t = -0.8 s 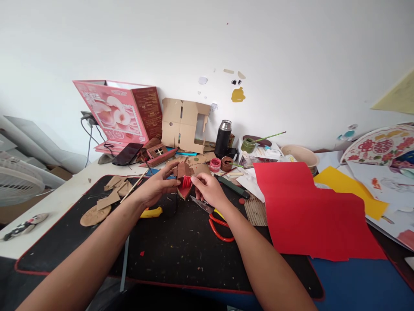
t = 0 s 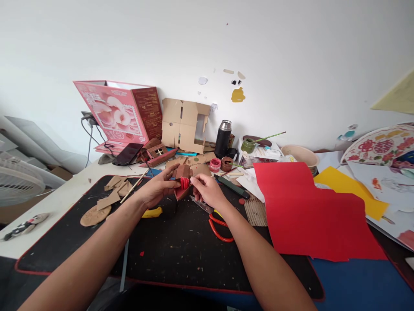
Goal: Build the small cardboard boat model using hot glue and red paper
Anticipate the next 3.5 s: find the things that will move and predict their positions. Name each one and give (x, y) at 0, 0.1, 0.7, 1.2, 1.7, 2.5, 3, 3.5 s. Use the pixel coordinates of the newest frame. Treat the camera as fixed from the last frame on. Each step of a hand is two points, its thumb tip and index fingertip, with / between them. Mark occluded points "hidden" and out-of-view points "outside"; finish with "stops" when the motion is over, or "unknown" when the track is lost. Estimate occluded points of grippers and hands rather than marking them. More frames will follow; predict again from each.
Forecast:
left hand: (182, 185)/(181, 164) (181, 185)/(181, 164) (180, 184)/(181, 164) (176, 181)/(177, 160) (181, 181)/(181, 161) (172, 181)/(173, 162) (186, 178)/(189, 177) (197, 193)/(197, 194)
right hand: (188, 178)/(191, 185) (188, 178)/(191, 185) (188, 179)/(191, 186) (190, 176)/(193, 183) (192, 175)/(194, 182) (205, 163)/(206, 171) (214, 158)/(214, 167) (214, 158)/(215, 167)

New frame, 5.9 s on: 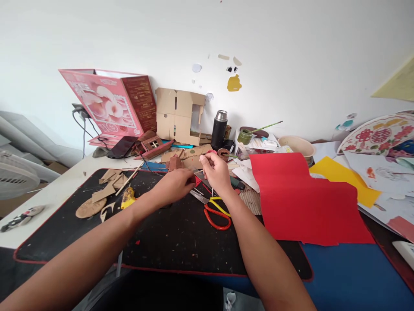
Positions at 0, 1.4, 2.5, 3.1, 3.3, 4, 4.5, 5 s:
short white stick: (199, 171) (178, 181) (178, 181) (178, 181) (178, 182) (177, 184) (176, 187) (131, 161)
left hand: (193, 182)/(191, 184) (178, 187)/(175, 190) (180, 185)/(177, 191) (180, 185)/(172, 195) (180, 186)/(173, 195) (181, 186)/(175, 196) (182, 191)/(174, 198) (137, 166)/(132, 173)
right hand: (199, 155)/(200, 164) (180, 175)/(185, 179) (178, 176)/(182, 182) (178, 173)/(180, 178) (178, 172)/(180, 179) (176, 175)/(182, 183) (173, 178)/(180, 183) (162, 190)/(165, 193)

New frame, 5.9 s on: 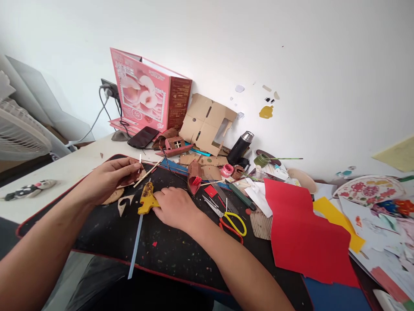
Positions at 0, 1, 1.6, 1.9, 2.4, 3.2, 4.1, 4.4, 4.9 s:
yellow hot glue gun: (148, 200) (199, 168) (203, 171) (200, 174) (199, 174) stops
short white stick: (140, 159) (156, 155) (170, 163) (172, 166) (175, 169) stops
left hand: (143, 165)/(140, 170) (162, 159)/(156, 167) (173, 167)/(169, 173) (175, 170)/(170, 175) (177, 173)/(172, 178) stops
right hand: (151, 208)/(156, 200) (199, 168)/(191, 176) (197, 176)/(190, 187) (193, 179)/(191, 193) stops

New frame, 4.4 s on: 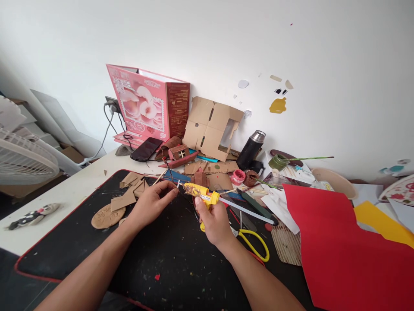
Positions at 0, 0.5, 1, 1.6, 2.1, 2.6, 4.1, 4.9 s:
small cardboard boat with red paper: (201, 178) (201, 178) (201, 178) (201, 178) (201, 178) (201, 178) (200, 191) (202, 190)
yellow hot glue gun: (200, 193) (200, 193) (200, 194) (200, 194) (172, 217) (159, 213) (157, 245) (157, 245)
short white stick: (179, 183) (179, 183) (178, 184) (178, 184) (152, 177) (158, 179) hidden hidden
left hand: (180, 189)/(175, 195) (179, 189)/(175, 195) (179, 189)/(176, 195) (180, 189)/(175, 195) (152, 173)/(149, 179) (158, 187)/(158, 190) (183, 199)/(178, 206) (185, 201)/(181, 206)
right hand: (196, 197)/(200, 212) (196, 198)/(200, 211) (196, 197)/(199, 212) (195, 198)/(200, 213) (171, 224)/(177, 223) (164, 219)/(171, 214) (196, 196)/(200, 204) (195, 199)/(201, 205)

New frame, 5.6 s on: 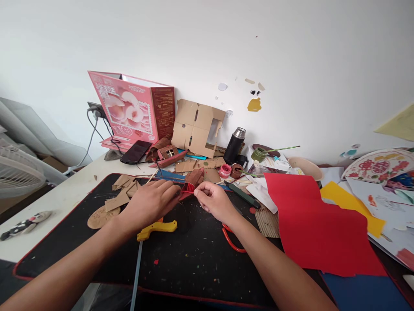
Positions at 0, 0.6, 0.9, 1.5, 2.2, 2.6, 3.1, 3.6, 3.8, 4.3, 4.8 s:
small cardboard boat with red paper: (191, 183) (191, 182) (192, 181) (196, 186) (197, 188) stops
left hand: (179, 193)/(177, 193) (180, 201)/(179, 198) (178, 197)/(179, 199) (174, 201)/(181, 201) (178, 202)/(183, 202) (179, 202)/(185, 200) (179, 202)/(186, 200) (180, 203)/(186, 201) (181, 203)/(186, 202) (180, 205)/(187, 203) (183, 207)/(189, 205)
right hand: (192, 191)/(197, 195) (203, 191)/(208, 196) stops

